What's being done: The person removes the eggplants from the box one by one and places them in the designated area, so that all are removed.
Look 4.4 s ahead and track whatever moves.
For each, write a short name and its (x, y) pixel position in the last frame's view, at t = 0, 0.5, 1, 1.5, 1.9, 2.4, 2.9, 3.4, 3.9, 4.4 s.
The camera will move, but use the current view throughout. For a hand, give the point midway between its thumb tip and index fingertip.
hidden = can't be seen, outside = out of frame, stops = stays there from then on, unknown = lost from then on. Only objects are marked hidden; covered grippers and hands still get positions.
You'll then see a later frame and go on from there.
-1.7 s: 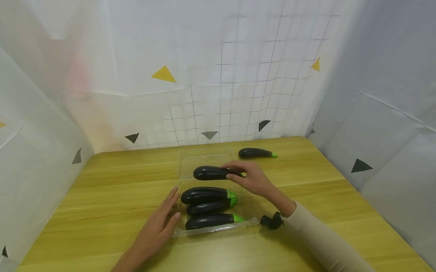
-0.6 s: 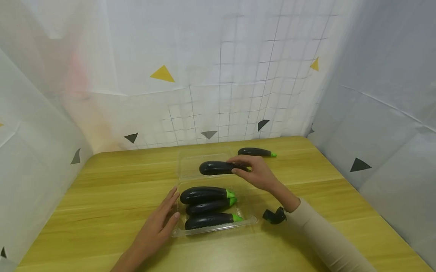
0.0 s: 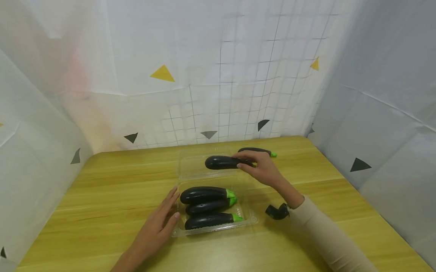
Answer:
dark purple eggplant: (228, 162) (231, 160) (235, 157) (238, 156) (242, 154) (245, 152) (249, 151) (253, 151) (256, 152) (257, 153)
right hand: (239, 162) (242, 159) (246, 156) (249, 154) (253, 153) (257, 151) (261, 150) (264, 150) (267, 151) (269, 152)

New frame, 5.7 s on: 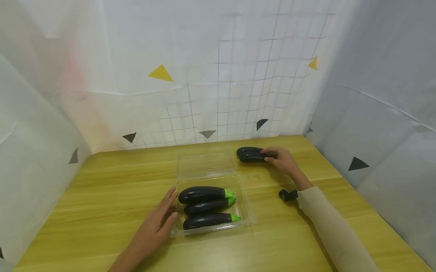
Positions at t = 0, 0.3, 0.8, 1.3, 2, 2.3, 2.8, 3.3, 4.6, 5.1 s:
right hand: (268, 155) (266, 157) (266, 158) (265, 158) (265, 159) (265, 158) (265, 155) (263, 152) (248, 155) (243, 159)

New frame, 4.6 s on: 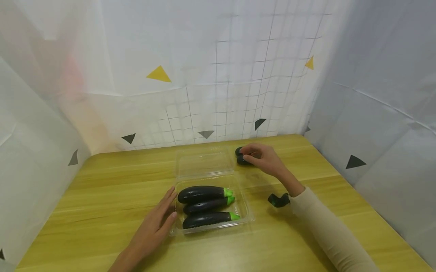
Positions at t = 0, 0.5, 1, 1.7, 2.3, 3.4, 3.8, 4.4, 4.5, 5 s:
right hand: (246, 154) (241, 158) (236, 161) (230, 167) (223, 175) (214, 189) (212, 190) (213, 190) (213, 190) (214, 187)

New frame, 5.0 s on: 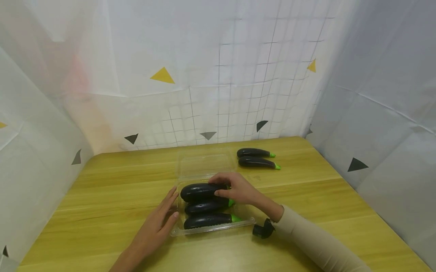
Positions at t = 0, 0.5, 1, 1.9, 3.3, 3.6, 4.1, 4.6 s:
dark purple eggplant: (207, 191) (208, 189) (210, 184) (215, 177) (232, 173) (235, 171) (238, 169) (242, 168)
right hand: (216, 188) (217, 186) (220, 182) (226, 177) (242, 174) (245, 173) (248, 171) (252, 169)

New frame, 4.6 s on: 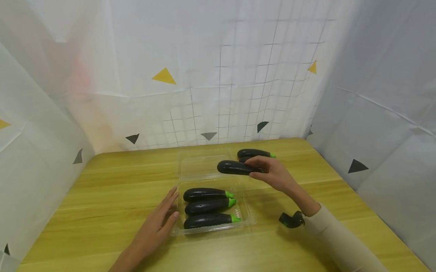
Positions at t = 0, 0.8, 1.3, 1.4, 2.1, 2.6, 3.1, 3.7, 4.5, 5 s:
dark purple eggplant: (242, 168) (246, 168) (251, 167) (252, 167) (255, 167) (258, 168) (259, 169) stops
right hand: (252, 170) (257, 169) (262, 168) (262, 168) (266, 167) (268, 167) (271, 169) stops

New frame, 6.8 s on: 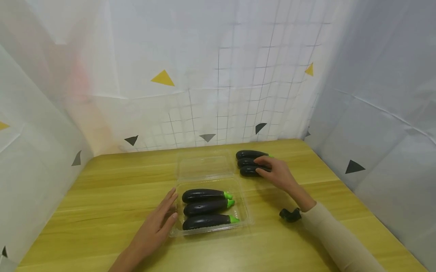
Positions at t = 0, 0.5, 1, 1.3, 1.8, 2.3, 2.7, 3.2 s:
right hand: (260, 166) (247, 167) (238, 172) (231, 174) (223, 180) (219, 186) (217, 189) (216, 193)

